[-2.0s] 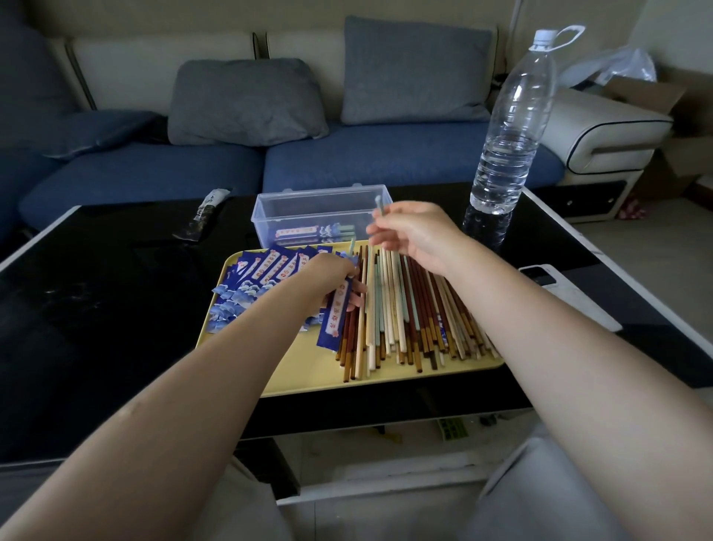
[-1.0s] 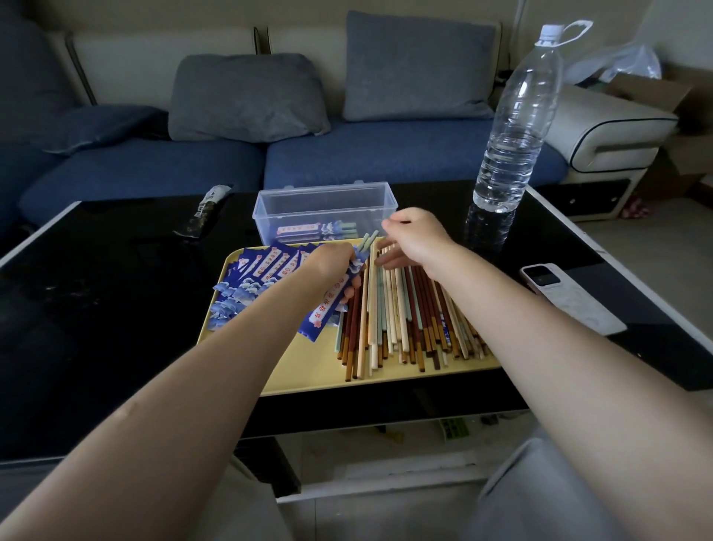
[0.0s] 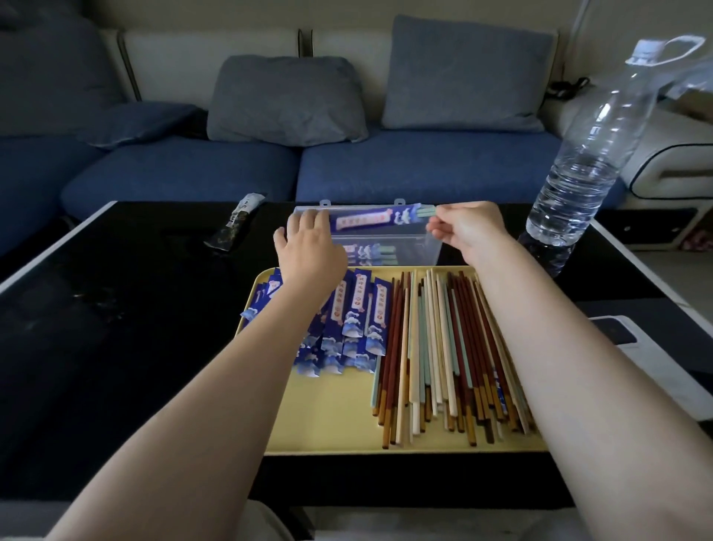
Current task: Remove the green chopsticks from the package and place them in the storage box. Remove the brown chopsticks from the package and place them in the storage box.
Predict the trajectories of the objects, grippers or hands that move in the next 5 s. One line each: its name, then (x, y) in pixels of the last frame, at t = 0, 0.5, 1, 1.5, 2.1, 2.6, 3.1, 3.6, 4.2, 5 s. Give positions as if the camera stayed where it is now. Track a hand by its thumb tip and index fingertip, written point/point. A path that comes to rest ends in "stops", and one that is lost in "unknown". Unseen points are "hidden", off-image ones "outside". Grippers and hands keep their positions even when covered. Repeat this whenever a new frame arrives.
blue paper chopstick sleeve: (373, 219) (348, 238) (344, 258) stops
green chopstick: (421, 209) (374, 231) (383, 250) hidden hidden hidden hidden hidden hidden hidden
green chopstick: (422, 214) (375, 234) (383, 254) hidden hidden hidden hidden hidden hidden hidden
blue paper chopstick sleeve: (379, 316) (379, 316) (379, 316) (361, 291) (404, 304) (396, 305) (344, 352) (347, 349) (364, 350) (371, 347)
green chopstick: (378, 374) (378, 374) (378, 374) (378, 374) (378, 374) (378, 374) (378, 374) (377, 325) (428, 322) (433, 293)
left hand: (329, 240)/(325, 212) (332, 269)/(331, 226) (342, 265)/(342, 256) (339, 298)/(349, 289) (414, 304)/(392, 288) (405, 309)/(386, 310) (383, 299)/(368, 314) (382, 296)/(367, 314) (401, 299)/(383, 334) (407, 296)/(386, 320)
right hand: (437, 213)/(434, 215) (389, 230)/(385, 237) (347, 301)/(371, 311) (344, 321)/(364, 328) (411, 283)/(410, 295) (406, 327)/(401, 324) (368, 352)/(391, 343) (388, 330)/(395, 321) (444, 322)/(452, 318) (438, 280)/(431, 275)

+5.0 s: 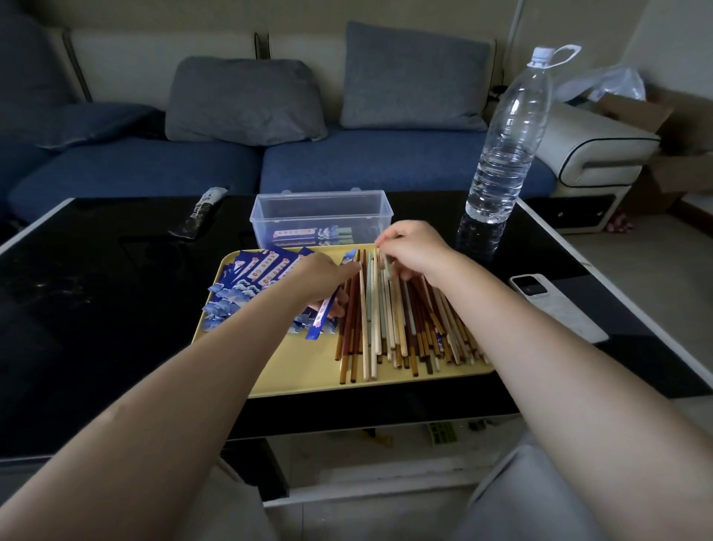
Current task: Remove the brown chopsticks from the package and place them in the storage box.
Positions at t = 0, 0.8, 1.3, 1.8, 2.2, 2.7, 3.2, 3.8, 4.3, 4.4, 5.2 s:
blue paper chopstick sleeve: (328, 303) (318, 302) (324, 308) (330, 312) (333, 312) (333, 313) (331, 308) (330, 303) (348, 276) (357, 251) (333, 200)
green chopstick: (379, 257) (400, 222) (346, 250) (347, 256) (350, 252) (364, 253) (373, 262) (379, 251) (377, 236) (368, 235) (369, 188)
green chopstick: hidden (373, 320) (373, 320) (373, 320) (369, 329) (394, 208) (412, 235) (415, 233) (381, 240) (372, 239) (367, 190)
left hand: (358, 262)/(342, 285) (363, 273)/(357, 275) (357, 266)/(337, 284) (354, 269)/(337, 290) (358, 270)/(345, 288) (367, 276)/(357, 286) (376, 280)/(370, 283) (375, 270)/(367, 278) (378, 258)/(367, 272) (376, 252)/(362, 265) (312, 255)/(304, 218)
right hand: (384, 247)/(379, 243) (404, 212)/(392, 224) (365, 286)/(367, 291) (368, 292)/(369, 283) (365, 282)/(373, 279) (421, 201)/(418, 200) (438, 204)/(425, 214) (449, 208)/(444, 216) (387, 222)/(383, 222) (376, 221)/(372, 222) (381, 190)/(382, 192)

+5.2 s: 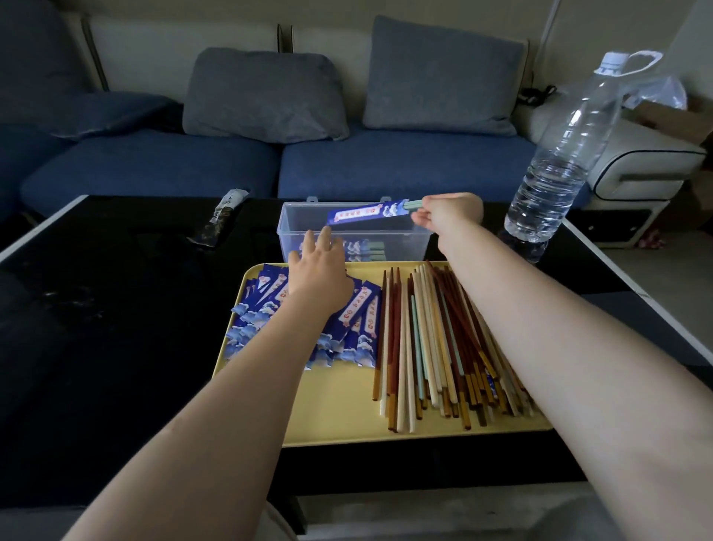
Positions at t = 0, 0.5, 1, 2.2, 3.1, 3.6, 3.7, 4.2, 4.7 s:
blue paper chopstick sleeve: (365, 212) (331, 227) (332, 248) (332, 248) (332, 248) (332, 248) (332, 248) hidden hidden
green chopstick: (410, 203) (367, 214) (372, 242) hidden hidden hidden hidden hidden hidden
green chopstick: (411, 207) (368, 218) (373, 247) hidden hidden hidden hidden hidden hidden
blue paper chopstick sleeve: hidden hidden (350, 286) (379, 291) (361, 315) (365, 315) (365, 316) (361, 316) (358, 320)
left hand: (343, 275)/(336, 233) (345, 274)/(341, 241) (335, 279)/(330, 278) (399, 309)/(377, 310) (382, 320)/(375, 314) (389, 318)/(382, 315) (391, 319)/(383, 315) (389, 320)/(375, 312) (385, 316)/(370, 318)
right hand: (421, 206)/(422, 207) (386, 205)/(385, 208) (341, 307)/(371, 301) (414, 321)/(417, 319) (397, 325)/(403, 317) (400, 336)/(404, 325) (398, 337)/(403, 326) (389, 338)/(401, 322) (389, 335)/(399, 325)

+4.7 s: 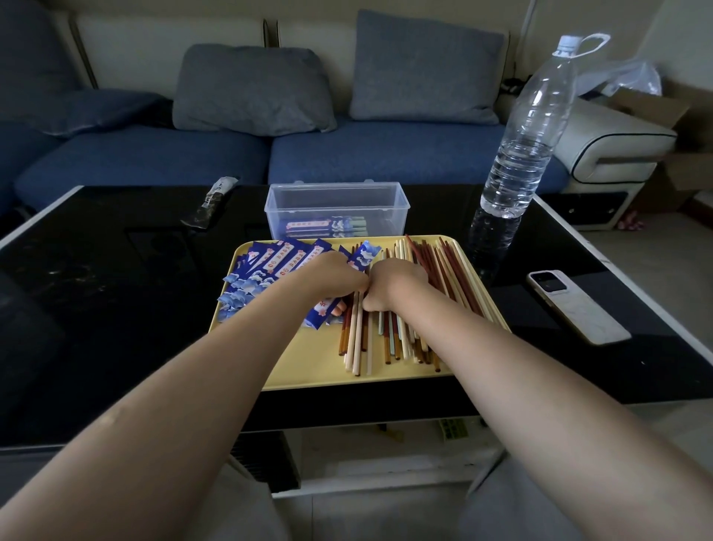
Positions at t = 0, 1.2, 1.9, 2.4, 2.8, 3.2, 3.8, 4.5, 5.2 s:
blue paper chopstick sleeve: (340, 283) (353, 284) (339, 294) (339, 295) (335, 295) (335, 297) (339, 299) (349, 291) (356, 281)
green chopstick: (382, 320) (436, 206) (372, 249) (376, 252) (376, 259) (376, 259) (377, 256) (387, 251) (392, 236)
green chopstick: hidden hidden (387, 333) (387, 333) (387, 333) (384, 332) (394, 266) (435, 207) (396, 239)
left hand: (364, 279)/(351, 281) (377, 288)/(374, 285) (364, 279)/(349, 279) (367, 287)/(351, 286) (361, 289)/(343, 281) (359, 289)/(342, 283) (368, 290)/(354, 287) (373, 287)/(359, 286) (378, 275)/(365, 280)
right hand: (369, 299)/(379, 291) (459, 184)/(440, 197) (390, 304)/(394, 304) (389, 301)/(383, 289) (386, 300)/(380, 287) (382, 299)/(381, 285) (392, 260)/(395, 265) (432, 205)/(418, 217) (401, 224)/(394, 221)

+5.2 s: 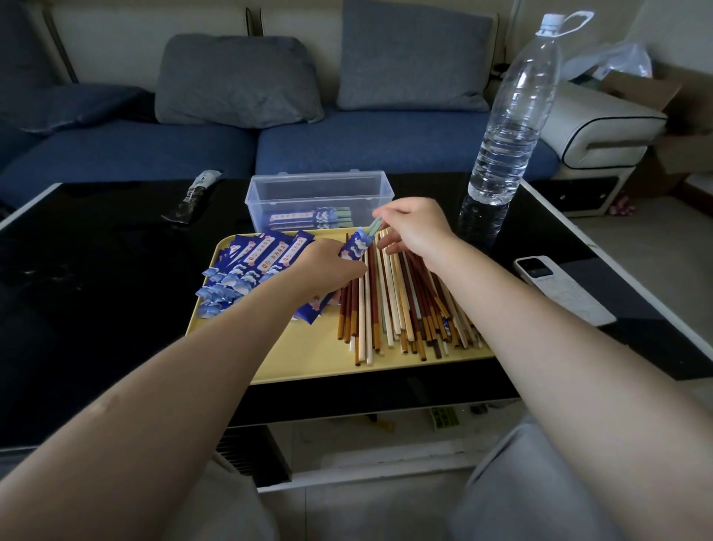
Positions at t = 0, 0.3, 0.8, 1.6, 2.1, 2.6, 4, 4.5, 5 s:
blue paper chopstick sleeve: (336, 271) (344, 245) (330, 224) (294, 205) (299, 217) stops
green chopstick: (373, 225) (370, 229) (364, 213) (327, 180) (336, 211) hidden hidden hidden hidden
green chopstick: (378, 228) (372, 233) (364, 219) (329, 183) (338, 215) hidden hidden hidden hidden
blue paper chopstick sleeve: hidden hidden hidden hidden (304, 243) (335, 227) (355, 265) (356, 265) (367, 273)
left hand: (361, 265)/(348, 271) (354, 259)/(335, 265) (340, 247)/(311, 205) (308, 256)/(293, 234) (297, 263)/(288, 246) (327, 234)/(316, 237) (364, 291)/(344, 292) (377, 282)/(348, 290) (375, 287)/(358, 303)
right hand: (383, 212)/(376, 210) (375, 225)/(372, 224) (376, 215)/(372, 214) (340, 177)/(339, 183) (388, 212)/(384, 215) (392, 216)/(386, 209) (401, 281)/(401, 278) (380, 283)/(387, 278) (387, 296)/(396, 278)

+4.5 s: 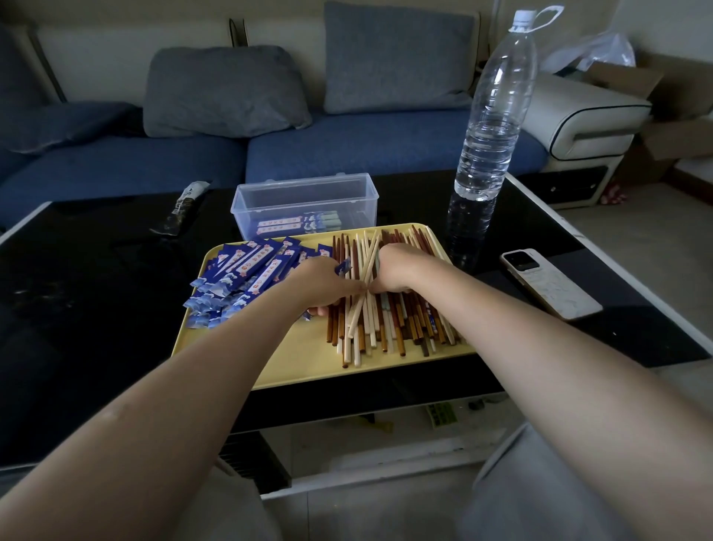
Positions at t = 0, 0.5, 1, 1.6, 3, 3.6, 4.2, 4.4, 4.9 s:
blue paper chopstick sleeve: (342, 268) (353, 275) (353, 276) (354, 277) (310, 305) (316, 300) (318, 304) (314, 312) (313, 312)
green chopstick: hidden (378, 248) (378, 248) (379, 246) (390, 207) (357, 243) (355, 255) (355, 264) (355, 264)
left hand: (363, 284)/(336, 293) (362, 289)/(346, 305) (368, 293)/(347, 300) (368, 294)/(348, 300) (339, 250)/(347, 282) (349, 242)/(349, 268) (348, 249)/(348, 275) (349, 275)/(346, 290) (348, 279)/(347, 292)
right hand: (368, 284)/(375, 279) (374, 297)/(383, 279) (388, 313)/(384, 271) (380, 296)/(383, 287) (430, 169)/(420, 173) (363, 221)/(362, 221) (385, 279)/(383, 269) (384, 303)/(382, 278) (381, 294)/(376, 271)

